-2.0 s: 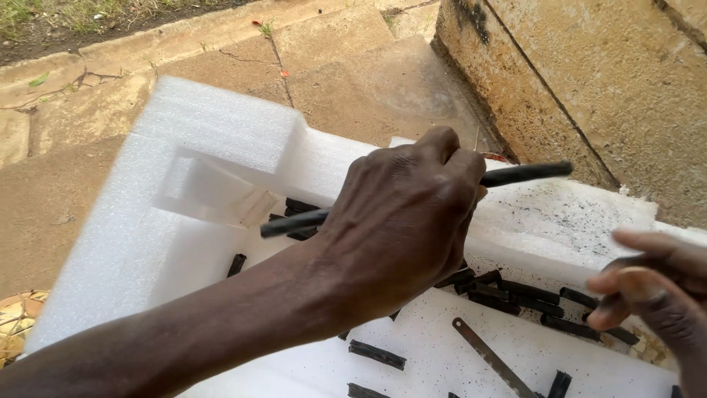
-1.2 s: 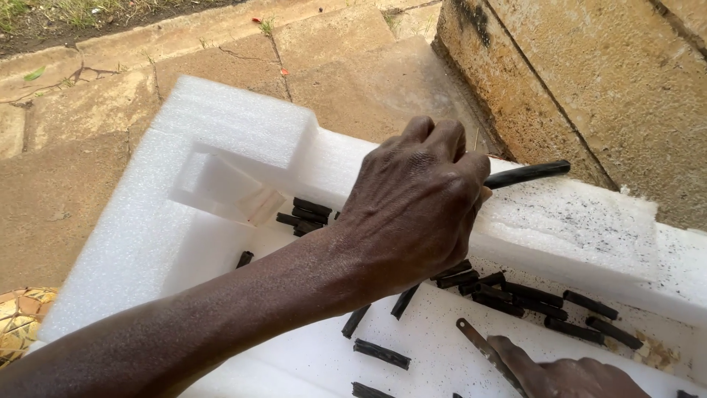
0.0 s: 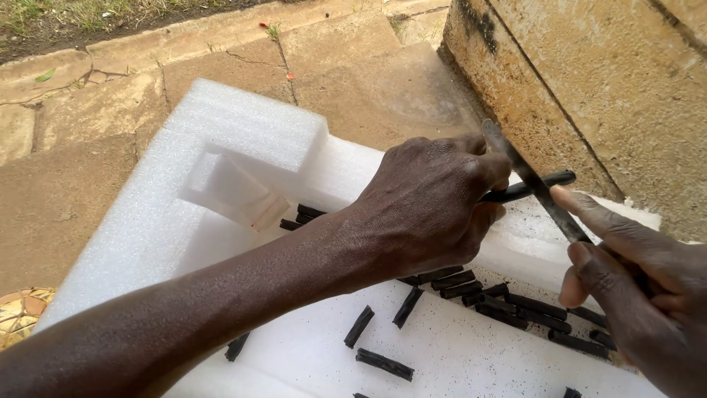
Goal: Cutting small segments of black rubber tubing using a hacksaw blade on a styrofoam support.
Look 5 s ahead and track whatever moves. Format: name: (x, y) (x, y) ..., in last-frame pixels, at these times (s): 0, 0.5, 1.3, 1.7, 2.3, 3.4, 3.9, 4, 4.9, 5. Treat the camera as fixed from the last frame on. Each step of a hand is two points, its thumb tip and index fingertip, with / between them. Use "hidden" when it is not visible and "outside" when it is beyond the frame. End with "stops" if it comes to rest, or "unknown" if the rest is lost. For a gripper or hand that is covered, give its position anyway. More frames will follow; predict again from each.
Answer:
long black rubber tube: (510, 192) (523, 185) (552, 176) (544, 176) (545, 181) (546, 181) (548, 184) (551, 187) (548, 186) (557, 179)
hacksaw blade: (551, 205) (555, 197) (546, 199) (551, 207) (565, 215) (573, 219) (569, 219) (579, 228) (580, 228) (536, 177)
left hand: (495, 212)/(498, 186) (510, 199)/(494, 180) (507, 184)/(501, 199) (512, 189)/(495, 191) (510, 201)/(496, 193) (503, 201)/(494, 202) (508, 205)/(493, 204) (505, 200)/(502, 207) (521, 203)/(499, 209) (500, 199)/(496, 215)
right hand: (583, 251)/(562, 182) (589, 257)/(571, 200) (586, 248)/(553, 186) (598, 272)/(572, 210) (613, 285)/(581, 217) (623, 304)/(581, 229) (607, 284)/(565, 219) (623, 310)/(596, 236) (605, 279)/(565, 217) (552, 240)/(526, 190)

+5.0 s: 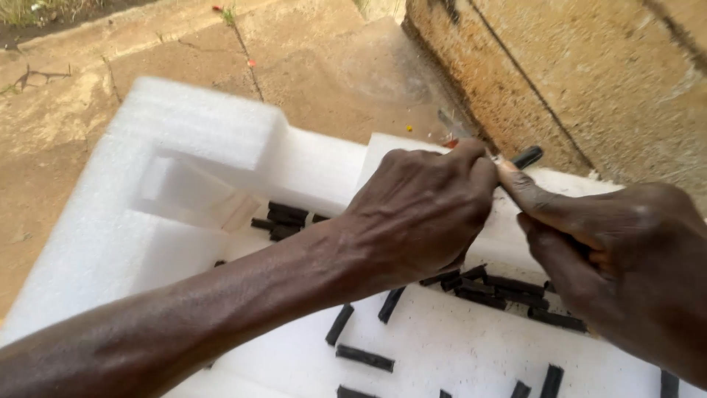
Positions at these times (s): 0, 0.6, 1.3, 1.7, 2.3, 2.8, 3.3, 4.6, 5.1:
long black rubber tube: (524, 158) (513, 160) (524, 166) (526, 167) (528, 165) (528, 174) (530, 173) (528, 169) (534, 166)
hacksaw blade: (497, 165) (512, 193) (515, 186) (520, 196) (517, 197) (561, 230) (553, 224) (546, 222) (641, 180)
left hand: (469, 183)/(466, 199) (459, 192)/(466, 191) (480, 182)/(466, 188) (483, 189)/(472, 196) (466, 190)/(472, 195) (469, 190)/(470, 196) (470, 188)/(470, 195) (491, 187)/(472, 185) (476, 187)/(478, 178)
right hand: (522, 221)/(493, 172) (546, 255)/(520, 198) (544, 228)/(517, 170) (550, 239)/(509, 190) (545, 224)/(507, 180) (607, 315)/(570, 232) (591, 289)/(558, 221) (580, 261)/(557, 207) (692, 259)/(635, 224)

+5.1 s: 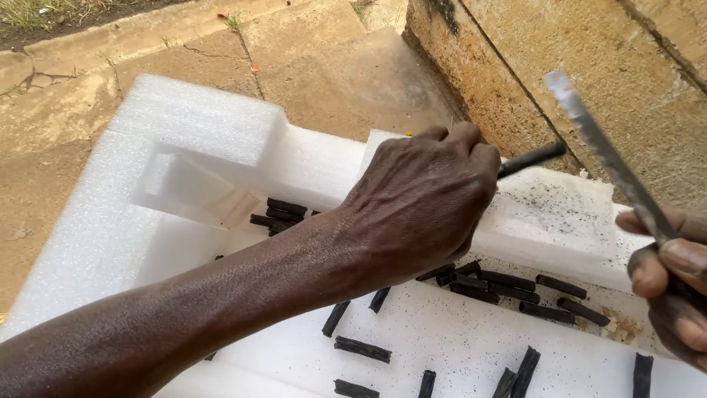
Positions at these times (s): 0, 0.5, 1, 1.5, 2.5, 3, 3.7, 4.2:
long black rubber tube: (524, 161) (515, 159) (524, 147) (519, 150) (520, 152) (521, 148) (517, 153) (517, 146)
hacksaw blade: (624, 177) (581, 196) (531, 174) (534, 187) (551, 197) (533, 179) (527, 180) (507, 167)
left hand: (470, 181)/(471, 173) (477, 154)/(462, 185) (456, 166)/(470, 163) (452, 161)/(465, 158) (475, 168)/(469, 157) (464, 162)/(471, 161) (472, 162)/(470, 169) (480, 168)/(470, 168)
right hand: (671, 251)/(619, 218) (617, 258)/(587, 219) (553, 205)/(526, 151) (564, 224)/(540, 174) (579, 248)/(567, 191) (558, 213)/(544, 158) (561, 220)/(535, 164) (533, 197)/(504, 150)

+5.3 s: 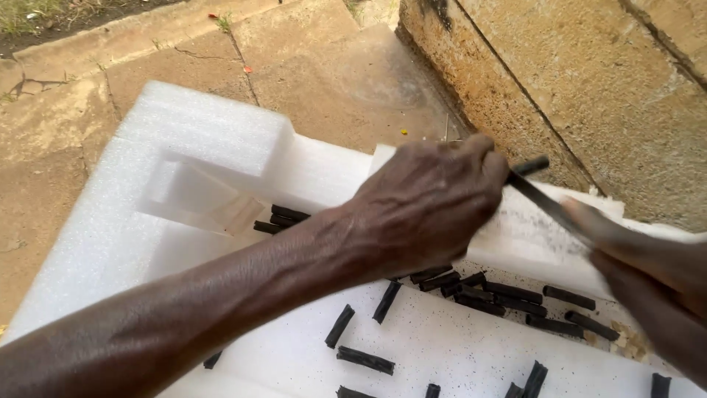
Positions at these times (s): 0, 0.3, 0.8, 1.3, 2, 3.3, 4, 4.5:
long black rubber tube: (528, 167) (532, 172) (524, 164) (519, 147) (534, 166) (536, 171) (539, 165) (536, 171)
hacksaw blade: (556, 211) (543, 203) (530, 194) (510, 175) (529, 193) (562, 230) (565, 225) (555, 227)
left hand: (494, 181)/(473, 193) (479, 175)/(475, 189) (475, 172)/(470, 184) (480, 175)/(472, 188) (474, 175)/(472, 184) (495, 179)/(475, 195) (513, 180)/(488, 196) (500, 179)/(483, 188)
right hand: (594, 261)/(559, 198) (568, 240)/(540, 186) (554, 230)/(526, 175) (540, 218)/(512, 192) (554, 239)/(527, 178) (595, 291)/(578, 226) (603, 282)/(574, 223) (591, 279)/(574, 220)

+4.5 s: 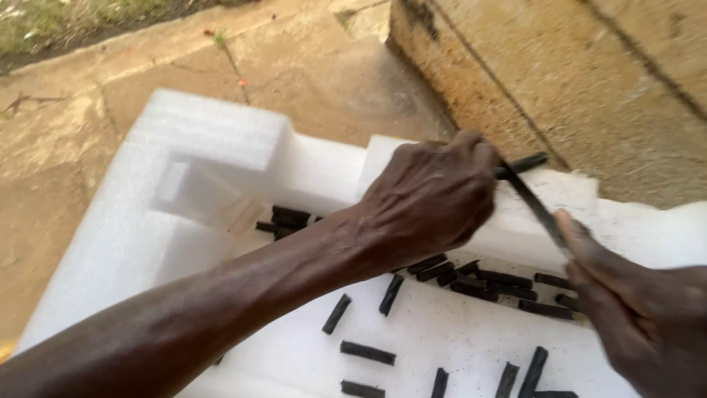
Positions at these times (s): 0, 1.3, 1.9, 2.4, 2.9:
hacksaw blade: (544, 216) (507, 170) (502, 165) (514, 180) (565, 214)
left hand: (491, 173)/(476, 183) (504, 187)/(472, 204) (493, 169)/(471, 190) (500, 175)/(479, 191) (516, 170)/(495, 172)
right hand: (577, 262)/(560, 208) (528, 204)/(501, 168) (525, 196)/(505, 193) (538, 217)/(515, 169) (606, 286)/(578, 215)

